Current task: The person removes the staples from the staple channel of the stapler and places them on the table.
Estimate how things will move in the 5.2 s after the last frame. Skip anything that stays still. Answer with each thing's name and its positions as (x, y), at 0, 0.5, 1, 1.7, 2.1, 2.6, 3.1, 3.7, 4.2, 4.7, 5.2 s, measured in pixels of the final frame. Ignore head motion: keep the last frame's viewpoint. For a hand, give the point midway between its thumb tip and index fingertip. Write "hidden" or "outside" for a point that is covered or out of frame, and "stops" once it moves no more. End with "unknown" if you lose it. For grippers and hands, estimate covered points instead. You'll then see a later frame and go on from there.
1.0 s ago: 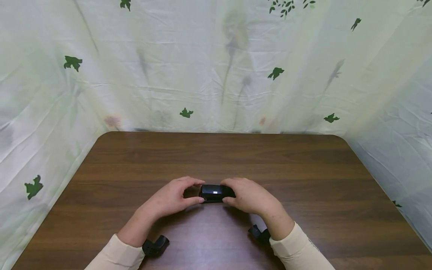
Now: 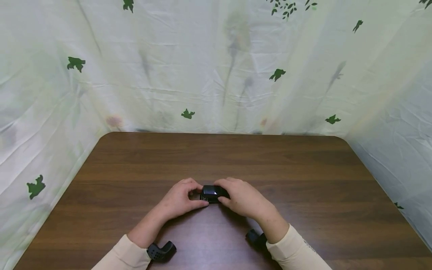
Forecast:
right hand: (209, 192) (208, 193) (208, 193) (209, 194) (209, 192) (209, 192) (210, 191) (210, 192) (211, 191) (217, 188) (218, 186)

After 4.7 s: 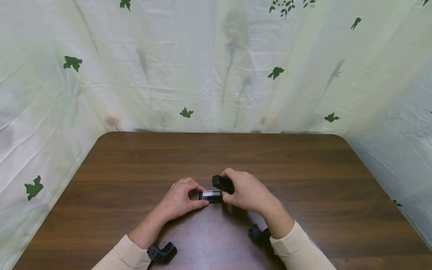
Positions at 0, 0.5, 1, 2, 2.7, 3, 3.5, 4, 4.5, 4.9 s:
right hand: (216, 187) (217, 185) (224, 185) (230, 184) (232, 185) (234, 185) (236, 185) (245, 183) (248, 185) (249, 187)

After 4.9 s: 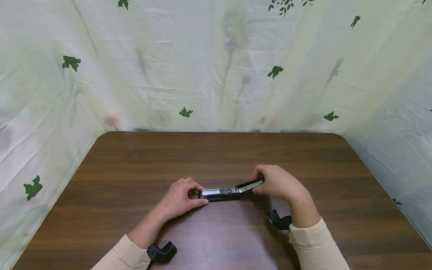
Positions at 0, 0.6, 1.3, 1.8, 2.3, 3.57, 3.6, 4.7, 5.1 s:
black stapler: (225, 194) (225, 194) (224, 194) (222, 194) (220, 195) (218, 195) stops
right hand: (248, 187) (245, 186) (229, 183) (221, 189) (219, 192) (215, 193) stops

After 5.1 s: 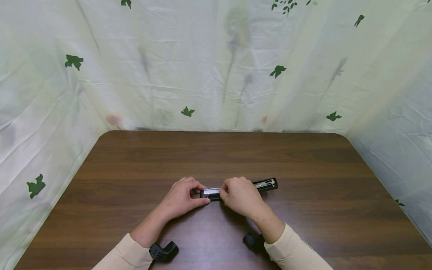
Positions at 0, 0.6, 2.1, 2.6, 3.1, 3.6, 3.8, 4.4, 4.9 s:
silver staple strip: (217, 191) (217, 191) (216, 191) (218, 186) (217, 185) (216, 191) (214, 195) (214, 213) (218, 222)
right hand: (215, 192) (214, 195) (212, 192) (214, 187) (214, 186) (213, 191) (213, 194) (212, 211) (215, 218)

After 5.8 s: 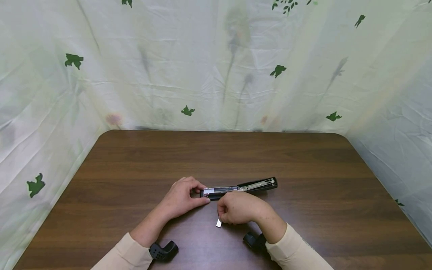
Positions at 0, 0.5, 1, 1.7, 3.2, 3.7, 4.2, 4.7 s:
black stapler: (223, 191) (223, 191) (223, 190) (214, 195) stops
right hand: (217, 218) (217, 218) (215, 214) (210, 199) (209, 195) stops

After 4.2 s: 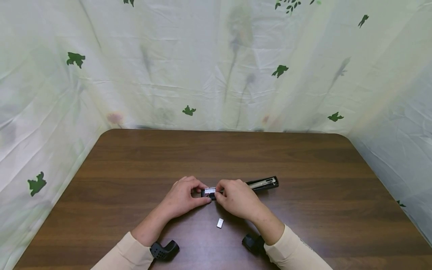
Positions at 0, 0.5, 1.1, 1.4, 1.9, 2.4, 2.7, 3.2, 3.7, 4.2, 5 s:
silver staple strip: (210, 191) (210, 190) (210, 190) (210, 190) (210, 190) (210, 190) (210, 190) (211, 190) (211, 189) (211, 188) (211, 213)

